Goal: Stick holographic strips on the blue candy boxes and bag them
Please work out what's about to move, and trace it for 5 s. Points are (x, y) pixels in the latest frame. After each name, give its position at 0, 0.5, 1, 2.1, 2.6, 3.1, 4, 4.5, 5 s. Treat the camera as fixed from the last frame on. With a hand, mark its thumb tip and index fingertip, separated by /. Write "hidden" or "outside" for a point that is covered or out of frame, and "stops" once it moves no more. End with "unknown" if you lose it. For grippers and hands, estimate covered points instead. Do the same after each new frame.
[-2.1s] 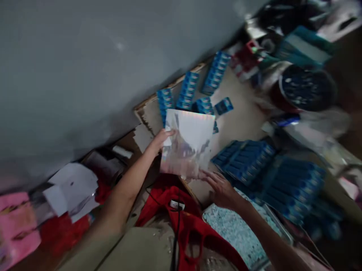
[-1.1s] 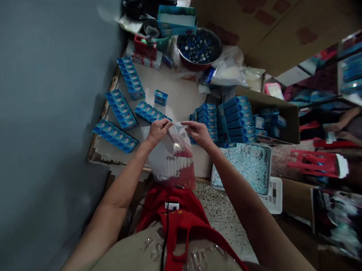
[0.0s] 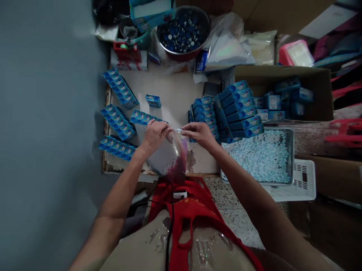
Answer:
holographic sticker sheet: (167, 153) (170, 157) (170, 157) (171, 158) (174, 161) (174, 161) (178, 156) stops
left hand: (173, 128)/(168, 133) (177, 134)/(174, 136) (172, 134)/(168, 138) (164, 132)/(165, 133) (163, 135)/(162, 135) (159, 136)/(156, 137) (154, 131)/(152, 133) (150, 131)/(150, 133) (144, 132)/(142, 133)
right hand: (180, 134)/(180, 132) (178, 134)/(179, 138) (175, 132)/(173, 135) (169, 130)/(167, 133) (168, 131)/(166, 135) (167, 133)/(166, 137) (164, 127)/(163, 128) (156, 138)/(151, 133) (135, 141)/(141, 143)

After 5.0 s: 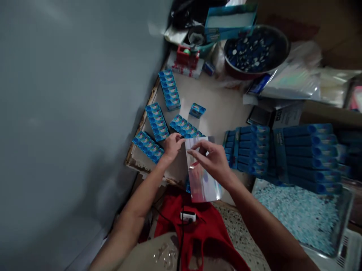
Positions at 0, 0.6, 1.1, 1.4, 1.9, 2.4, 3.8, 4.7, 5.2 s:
holographic strip: hidden (166, 91) (158, 74) (158, 75) (160, 76) (162, 73) stops
holographic strip: hidden (174, 98) (167, 80) (164, 83) (164, 84) (165, 79) stops
left hand: (184, 136)/(182, 137) (164, 90)/(166, 98) (152, 74)/(155, 78) (153, 75)/(155, 78) (155, 76)/(156, 80) unknown
right hand: (189, 150)/(192, 153) (169, 85)/(174, 90) (162, 71)/(164, 74) (162, 72)/(164, 74) (164, 75)/(166, 75) (162, 67)/(167, 69) (174, 75)/(175, 68) (202, 134)/(196, 128) (195, 140)/(192, 135)

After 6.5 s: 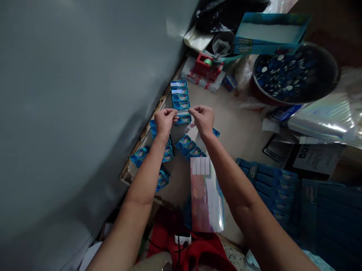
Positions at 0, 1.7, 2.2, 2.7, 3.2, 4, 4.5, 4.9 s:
holographic strip: (183, 113) (179, 97) stops
holographic strip: (191, 126) (177, 109) (176, 106) (179, 107) stops
left hand: (177, 111)/(177, 112) (176, 109)/(172, 114) (171, 106)/(169, 110) (171, 106)/(170, 103) (174, 125)/(176, 120) (218, 161)/(218, 160) (199, 165)/(200, 165) (198, 168)/(200, 168)
right hand: (189, 110)/(189, 114) (180, 102)/(188, 100) (184, 103)/(186, 100) (184, 103)/(188, 98) (224, 146)/(224, 145) (229, 163)/(225, 155) (203, 170)/(199, 162) (214, 189)/(211, 190)

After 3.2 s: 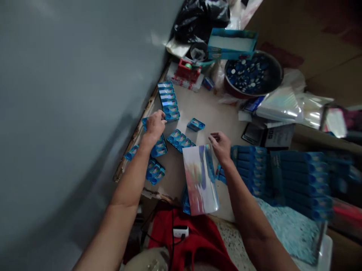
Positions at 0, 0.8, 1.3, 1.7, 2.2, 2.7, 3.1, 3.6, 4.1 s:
holographic strip: hidden hidden hidden hidden (195, 147) (174, 118) (165, 109) (166, 111) hidden
holographic strip: hidden hidden hidden hidden hidden (182, 130) (171, 120) (173, 121) hidden
left hand: (164, 120)/(165, 116) (205, 147)/(205, 147) (190, 153)/(191, 154) (189, 156)/(192, 156) (188, 141)/(189, 147) (169, 118)/(169, 120) (159, 110)/(158, 111) (160, 111)/(161, 112) (156, 123)/(157, 121)
right hand: (209, 134)/(209, 133) (215, 148)/(211, 141) (194, 157)/(190, 151) (205, 171)/(203, 173) (199, 145)/(201, 148) (177, 112)/(178, 116) (170, 107)/(172, 109) (171, 109)/(175, 108) unknown

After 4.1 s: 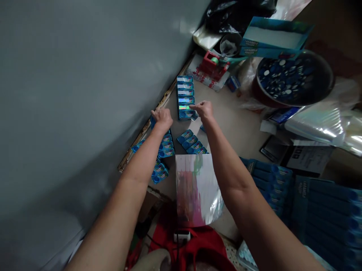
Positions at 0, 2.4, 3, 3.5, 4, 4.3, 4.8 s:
left hand: (168, 119)/(170, 117) (181, 102)/(178, 103) (208, 162)/(209, 155) (206, 167)/(207, 169) (197, 166)/(198, 168) (179, 158)/(178, 154) (149, 156)/(149, 156)

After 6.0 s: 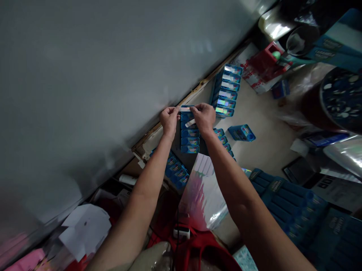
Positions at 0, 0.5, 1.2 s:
left hand: (179, 105)/(178, 110) (178, 111)/(178, 112) (184, 121)/(180, 127)
right hand: (191, 108)/(193, 111) (193, 109)/(201, 111) (189, 117)/(199, 116)

